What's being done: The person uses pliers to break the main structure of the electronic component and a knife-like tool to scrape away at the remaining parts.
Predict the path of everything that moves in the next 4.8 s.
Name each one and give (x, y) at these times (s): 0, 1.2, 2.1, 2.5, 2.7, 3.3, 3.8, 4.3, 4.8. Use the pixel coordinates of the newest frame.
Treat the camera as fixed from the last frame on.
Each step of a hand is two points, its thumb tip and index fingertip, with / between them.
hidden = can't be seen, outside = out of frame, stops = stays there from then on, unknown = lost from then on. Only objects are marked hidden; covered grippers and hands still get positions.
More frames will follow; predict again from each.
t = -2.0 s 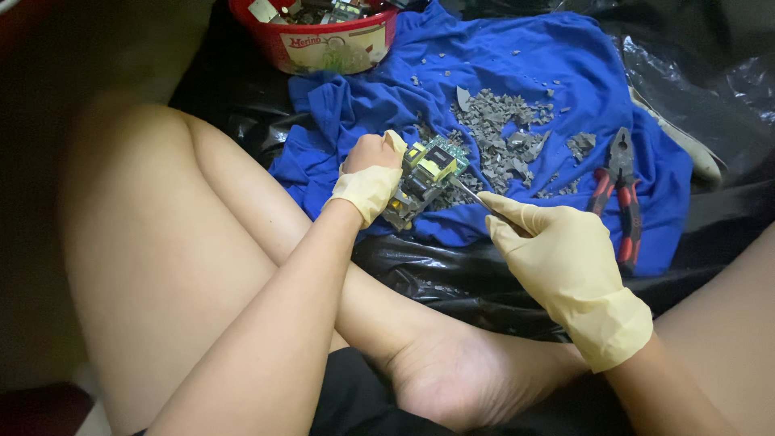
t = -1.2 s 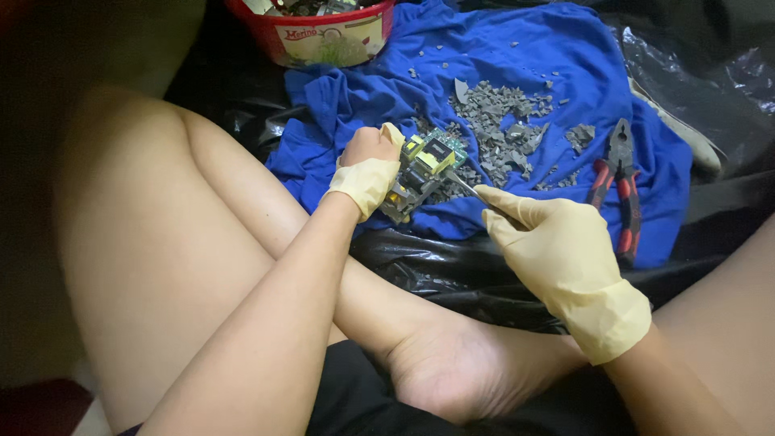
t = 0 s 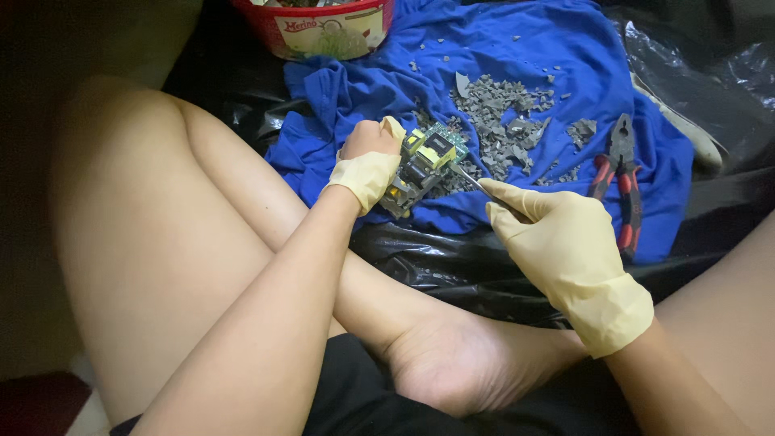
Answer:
right hand: (498, 215)/(488, 193) (492, 222)/(481, 198) (491, 221)/(478, 199) (492, 221)/(480, 198) (501, 217)/(490, 198) (489, 226)/(477, 206) (487, 225)/(482, 209) (496, 236)/(486, 202) (498, 229)/(483, 194)

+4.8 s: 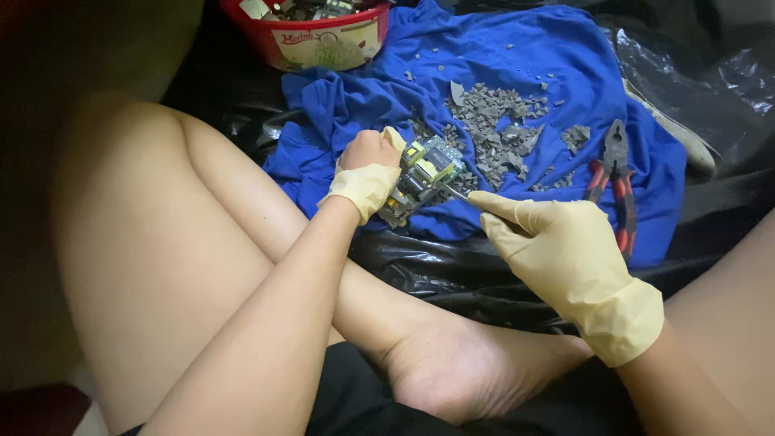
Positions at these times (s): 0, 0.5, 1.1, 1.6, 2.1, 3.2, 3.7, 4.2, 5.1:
green circuit board with yellow transformers: (421, 176) (422, 174) (422, 174) (421, 174) (421, 178) (423, 170) (452, 176) (474, 207) (476, 195)
flathead screwdriver with amber handle: (476, 205) (476, 206) (477, 206) (491, 201) (479, 205) (503, 184) (596, 149) (600, 150) (592, 155)
left hand: (384, 146)/(388, 160) (384, 146)/(389, 162) (385, 147)/(388, 161) (387, 141)/(386, 163) (387, 144)/(387, 162) (378, 145)/(380, 157) (402, 139)/(404, 150) (440, 147)/(432, 169) (429, 145)/(425, 150)
right hand: (493, 232)/(477, 198) (493, 233)/(477, 198) (492, 234)/(476, 200) (509, 220)/(496, 200) (492, 227)/(480, 203) (518, 205)/(509, 189) (544, 150)/(531, 177) (514, 180)/(577, 214) (522, 182)/(569, 216)

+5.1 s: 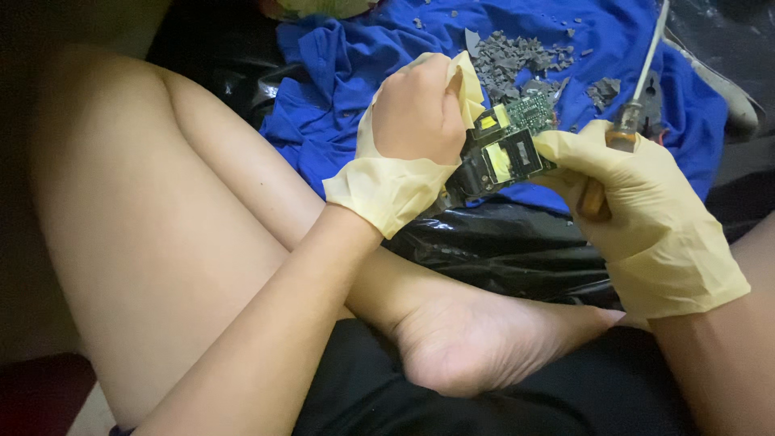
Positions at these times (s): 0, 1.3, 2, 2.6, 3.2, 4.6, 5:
green circuit board with yellow transformers: (494, 155) (484, 135) (485, 136) (494, 134) (492, 133) (488, 178) (495, 184)
flathead screwdriver with amber handle: (633, 104) (659, 105) (665, 105) (663, 101) (667, 100) (629, 111) (619, 116)
left hand: (441, 99)/(437, 105) (409, 85)/(412, 105) (414, 85)/(416, 103) (430, 77)/(413, 109) (452, 81)/(434, 113) (454, 111)/(449, 117) (462, 122)/(458, 126)
right hand: (547, 139)/(600, 176) (554, 148)/(605, 183) (570, 137)/(605, 174) (602, 145)/(636, 210) (600, 142)/(605, 158) (535, 153)/(579, 174) (525, 159)/(581, 187)

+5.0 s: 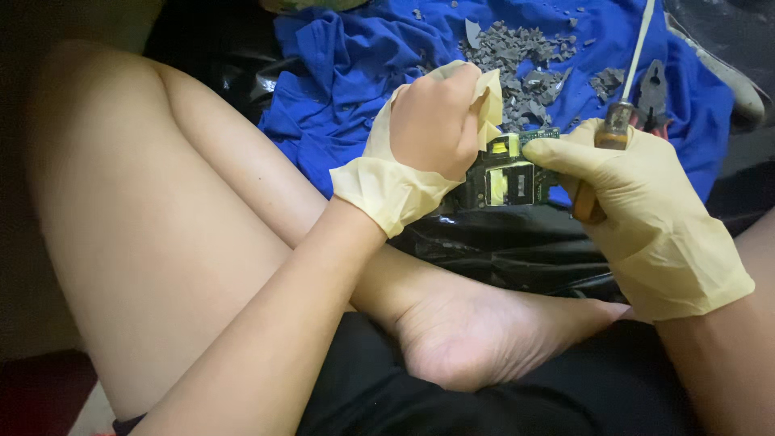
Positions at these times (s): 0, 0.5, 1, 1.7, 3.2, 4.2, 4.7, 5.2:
green circuit board with yellow transformers: (496, 176) (483, 146) (402, 113) (424, 129) (446, 154) (450, 158) (444, 146) (447, 145)
flathead screwdriver with amber handle: (624, 103) (638, 98) (505, 145) (497, 190) (525, 189) (523, 192) (512, 184) (514, 181)
left hand: (463, 113)/(459, 116) (442, 82)/(440, 112) (343, 91)/(346, 114) (377, 99)/(387, 117) (414, 113)/(410, 140) (414, 113)/(408, 142) (410, 106)/(408, 132) (406, 119)/(407, 130)
right hand: (527, 149)/(585, 177) (568, 105)/(566, 150) (508, 156)/(476, 168) (502, 188)/(475, 201) (535, 184)/(512, 212) (537, 200)/(516, 224) (519, 188)/(502, 198) (516, 189)/(506, 198)

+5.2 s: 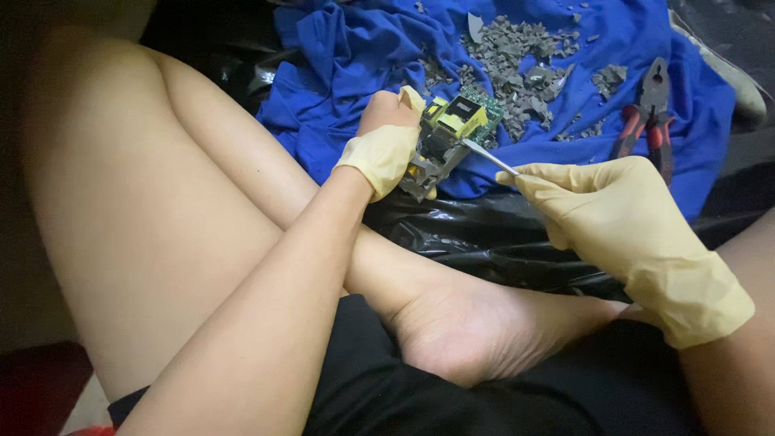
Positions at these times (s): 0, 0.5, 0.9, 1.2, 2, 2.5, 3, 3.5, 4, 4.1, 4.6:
flathead screwdriver with amber handle: (515, 174) (514, 171) (521, 170) (497, 173) (520, 182) (520, 185) (528, 177) (526, 187) stops
left hand: (406, 112)/(407, 124) (405, 110)/(405, 123) (410, 105)/(408, 119) (412, 101)/(409, 118) (417, 98)/(415, 124) (414, 106)/(414, 128) (414, 107)/(415, 131) (415, 106)/(418, 134) (416, 106)/(416, 131) (416, 109)/(420, 131) (419, 102)/(418, 126)
right hand: (516, 183)/(506, 192) (512, 188)/(511, 181) (524, 193)/(524, 157) (510, 196)/(497, 164) (528, 186)/(507, 204) (536, 196)/(510, 210) (551, 190)/(518, 203) (532, 197)/(515, 213) (538, 200)/(517, 214) (536, 204)/(515, 218) (522, 204)/(519, 210)

